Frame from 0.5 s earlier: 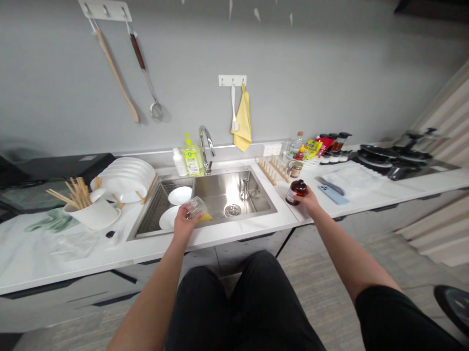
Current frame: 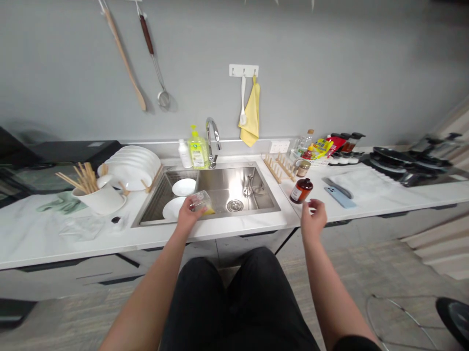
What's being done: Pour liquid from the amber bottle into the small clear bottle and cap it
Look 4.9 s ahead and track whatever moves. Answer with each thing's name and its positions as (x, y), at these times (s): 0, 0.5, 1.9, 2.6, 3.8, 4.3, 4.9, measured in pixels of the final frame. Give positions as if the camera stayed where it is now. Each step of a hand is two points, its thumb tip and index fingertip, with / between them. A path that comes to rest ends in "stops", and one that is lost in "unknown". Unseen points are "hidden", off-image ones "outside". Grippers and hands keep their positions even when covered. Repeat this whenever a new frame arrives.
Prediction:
small clear bottle: (200, 202) (217, 221) (224, 218) (231, 271) (238, 336) (243, 346) (237, 336)
white pump cap: (121, 224) (121, 224) (151, 221) (212, 253) (224, 269) (232, 267) (225, 270)
left hand: (207, 208)/(199, 199) (223, 228)/(217, 209) (158, 221)/(154, 218) (217, 260)/(215, 256) (227, 287)/(220, 253) (223, 288)/(213, 245) (232, 291)/(220, 246)
right hand: (301, 202)/(306, 199) (219, 229)/(221, 208) (223, 231)/(224, 213) (223, 272)/(223, 242) (228, 307)/(232, 264) (232, 312)/(236, 265) (229, 308)/(232, 265)

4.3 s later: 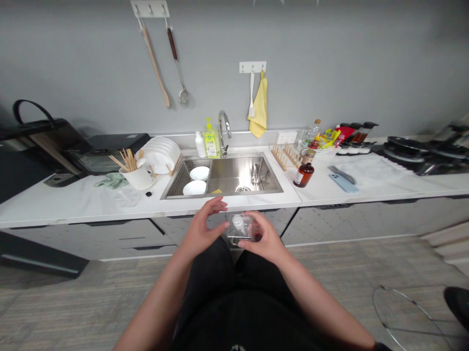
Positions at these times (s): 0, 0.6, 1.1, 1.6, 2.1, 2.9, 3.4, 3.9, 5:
amber bottle with white label: (303, 175) (303, 175) (303, 175) (303, 175) (303, 175) (303, 175) (303, 175) (304, 176) (251, 215)
small clear bottle: (240, 229) (239, 228) (238, 233) (218, 220) (137, 201) hidden hidden (135, 199) (135, 199)
white pump cap: (237, 221) (231, 221) (233, 223) (205, 212) (130, 203) hidden hidden hidden hidden
small black cap: (149, 194) (149, 194) (149, 194) (149, 194) (149, 194) (154, 191) (157, 189) (194, 203) (245, 197)
left hand: (230, 225)/(224, 198) (237, 229)/(229, 200) (239, 230)/(233, 213) (211, 227)/(203, 210) (143, 203)/(129, 200) (150, 196)/(152, 191) (160, 192)/(158, 193) (198, 204)/(192, 205) (247, 201)/(244, 197)
right hand: (236, 243)/(240, 216) (234, 242)/(237, 216) (237, 247)/(234, 220) (231, 227)/(235, 210) (257, 209)/(259, 204) (260, 212)/(261, 208) (278, 204)/(282, 200) (294, 176)/(315, 170) (241, 227)/(246, 204)

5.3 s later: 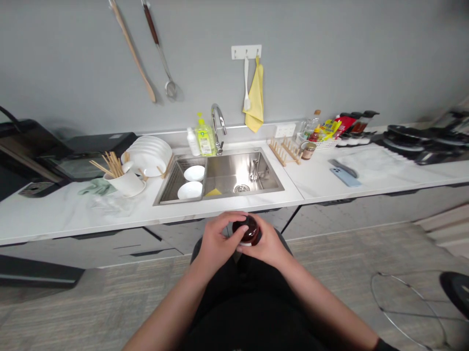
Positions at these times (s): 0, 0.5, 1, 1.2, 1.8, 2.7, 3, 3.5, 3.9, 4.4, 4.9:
amber bottle with white label: (248, 231) (249, 240) (249, 244) (247, 245) (247, 250) (184, 212) (141, 195) (142, 191) (138, 188) (138, 188) (142, 190)
small black cap: (242, 225) (246, 237) (250, 238) (247, 235) (244, 239) (171, 201) (130, 185) (133, 181) (127, 180) (127, 180) (136, 181)
left hand: (244, 225)/(246, 220) (247, 233)/(251, 230) (249, 246)/(250, 220) (241, 233)/(242, 216) (250, 240)/(242, 220) (175, 199)/(168, 194) (136, 184)/(128, 182) (148, 176)/(143, 178) (189, 190)/(183, 202) (191, 192)/(184, 203) (138, 178)/(128, 175)
right hand: (238, 247)/(241, 218) (238, 257)/(242, 225) (241, 266)/(243, 231) (240, 265)/(242, 230) (240, 270)/(238, 235) (232, 231)/(232, 215) (260, 229)/(260, 223) (269, 187)/(271, 185) (274, 181)/(275, 184) stops

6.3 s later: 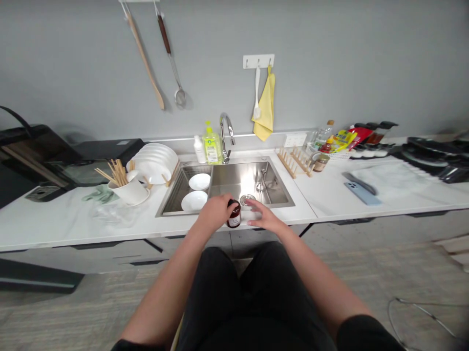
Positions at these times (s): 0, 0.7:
right hand: (248, 224)/(246, 201) (235, 222)/(236, 202)

